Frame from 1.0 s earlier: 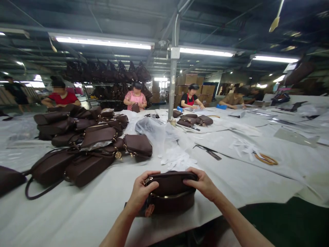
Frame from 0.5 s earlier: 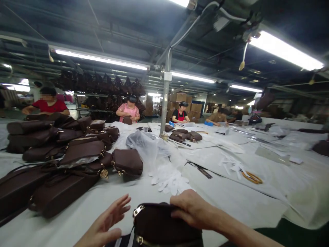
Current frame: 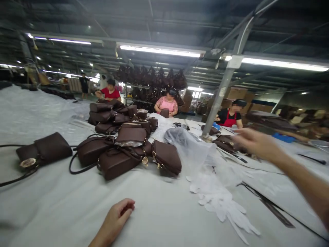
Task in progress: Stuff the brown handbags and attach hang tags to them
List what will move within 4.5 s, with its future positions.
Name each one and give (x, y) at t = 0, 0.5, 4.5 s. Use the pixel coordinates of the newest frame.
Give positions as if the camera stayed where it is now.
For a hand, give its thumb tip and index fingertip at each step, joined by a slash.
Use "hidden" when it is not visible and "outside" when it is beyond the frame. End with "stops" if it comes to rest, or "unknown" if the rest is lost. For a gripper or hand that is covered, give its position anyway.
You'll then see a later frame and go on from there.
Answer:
brown leather handbag with gold charm: (167, 158) (164, 153) (178, 215)
left hand: (133, 210)/(136, 208) (130, 207)/(132, 207) (146, 218)/(148, 212)
right hand: (215, 146)/(214, 142) (172, 154)/(170, 152) (236, 231)/(230, 223)

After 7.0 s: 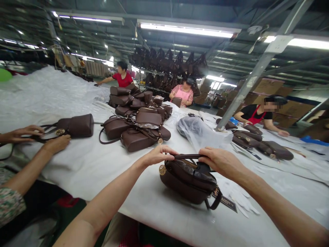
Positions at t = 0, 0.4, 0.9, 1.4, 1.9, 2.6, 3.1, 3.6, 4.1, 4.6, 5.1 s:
brown leather handbag with gold charm: (188, 181) (191, 182) (188, 175) (178, 177) (174, 175) (175, 174) (172, 175) (176, 174) stops
black hang tag: (203, 168) (197, 158) (168, 203) hidden hidden hidden hidden hidden (182, 181) (172, 176) (175, 175)
left hand: (174, 158)/(179, 154) (182, 163)/(186, 156) (165, 191)/(165, 199) (162, 160)/(166, 153) (164, 157)/(164, 154) (165, 162)/(162, 153) (163, 165)/(164, 161) (167, 169)/(168, 176) (165, 162)/(165, 153) (164, 160)/(167, 156) (167, 163)/(167, 158)
right hand: (201, 158)/(202, 161) (195, 148)/(194, 151) (171, 198)/(167, 176) (181, 160)/(175, 156) (182, 165)/(176, 157) (178, 161)/(174, 158) (172, 162)/(167, 163) (169, 170)/(165, 169) (172, 158)/(175, 164) (167, 157)/(170, 161) (169, 157)/(172, 160)

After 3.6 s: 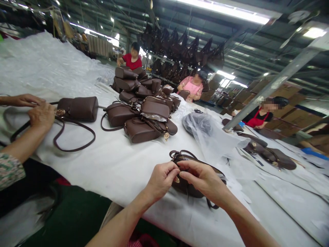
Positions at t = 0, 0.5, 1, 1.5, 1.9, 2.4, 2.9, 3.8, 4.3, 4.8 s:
brown leather handbag with gold charm: (193, 180) (189, 178) (188, 178) (186, 179) (185, 178) (184, 176) (187, 177) (192, 181) (207, 180) (207, 180)
black hang tag: hidden (192, 184) (180, 175) (184, 175) (184, 174) (184, 171) (180, 175) (174, 185) (174, 185) (174, 181)
left hand: (178, 170)/(179, 177) (174, 159)/(174, 150) (173, 157)/(176, 153) (175, 161)/(176, 156) (176, 159)/(175, 157) (176, 160)/(175, 157) (168, 162)/(168, 155) (169, 158)/(167, 152) (172, 156)/(170, 155) (169, 159)/(166, 158)
right hand: (181, 172)/(176, 169) (183, 157)/(186, 163) (177, 154)/(179, 159) (179, 154)/(180, 158) (179, 155)/(180, 158) (179, 153)/(182, 157) (180, 153)/(177, 155) (172, 153)/(172, 158) (173, 154)/(173, 158) (174, 149)/(174, 154)

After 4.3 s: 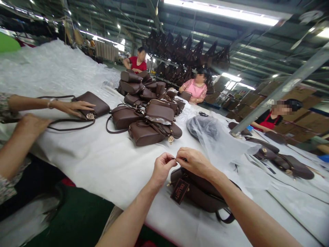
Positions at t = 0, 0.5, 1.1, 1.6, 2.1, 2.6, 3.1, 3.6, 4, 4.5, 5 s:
black hang tag: (180, 191) (179, 188) hidden hidden (179, 180) (182, 178) (184, 160) (166, 157) (167, 158) (165, 158) (160, 152)
left hand: (177, 161)/(175, 160) (174, 164)/(172, 163) (171, 160)/(167, 159) (173, 158)/(169, 157) (170, 158)/(171, 155) (162, 151)/(163, 149) (171, 153)/(173, 150) (163, 153)/(166, 153) (170, 159)/(171, 157) (168, 157)/(170, 150) (163, 151)/(162, 153)
right hand: (178, 159)/(178, 163) (179, 154)/(179, 159) (176, 179)/(172, 176) (172, 182)/(170, 177) (177, 176)/(178, 176) (181, 173)/(177, 161) (188, 158)/(187, 158) (170, 158)/(169, 158) (168, 160)/(170, 164) (175, 161)/(169, 154) (170, 161)/(167, 153)

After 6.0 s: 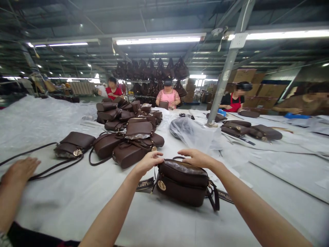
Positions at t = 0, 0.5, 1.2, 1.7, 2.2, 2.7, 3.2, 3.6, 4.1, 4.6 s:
brown leather handbag with gold charm: (182, 183) (189, 185) (198, 191) (212, 195) (223, 198) (205, 198) (197, 201) (195, 202) (192, 197) (187, 200)
left hand: (164, 161)/(164, 156) (167, 157)/(169, 155) (165, 156)/(163, 159) (173, 164)/(171, 162) (183, 163)/(183, 153) (157, 132)/(162, 135) (167, 132)/(164, 125) (169, 140)/(165, 145) (154, 124)/(159, 128) (163, 120)/(164, 130)
right hand: (183, 161)/(177, 154) (177, 154)/(176, 155) (201, 147)/(201, 151) (216, 139)/(225, 147) (236, 151)/(246, 157) (232, 160)/(238, 170) (215, 144)/(217, 152) (264, 121)/(253, 131) (188, 173)/(196, 180) (167, 150)/(166, 137)

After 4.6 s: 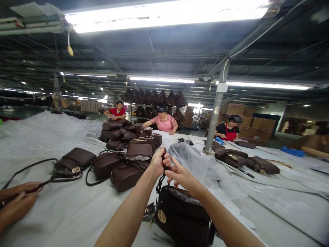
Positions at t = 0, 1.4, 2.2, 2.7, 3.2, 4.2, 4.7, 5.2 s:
brown leather handbag with gold charm: (182, 217) (175, 210) (176, 210) (178, 210) (187, 212) (191, 211) (193, 209) (194, 208)
left hand: (165, 144)/(165, 153) (168, 165)/(165, 173) (177, 173)/(174, 176) (180, 171)/(173, 176) (189, 177)/(182, 180) (184, 177)/(174, 181) (188, 181)/(178, 184) (187, 179)/(177, 183)
right hand: (167, 172)/(166, 160) (182, 224)/(186, 229) (182, 161)/(184, 165) (188, 166)/(189, 169) (176, 171)/(174, 171) (247, 228)/(244, 235) outside (232, 210)/(236, 212)

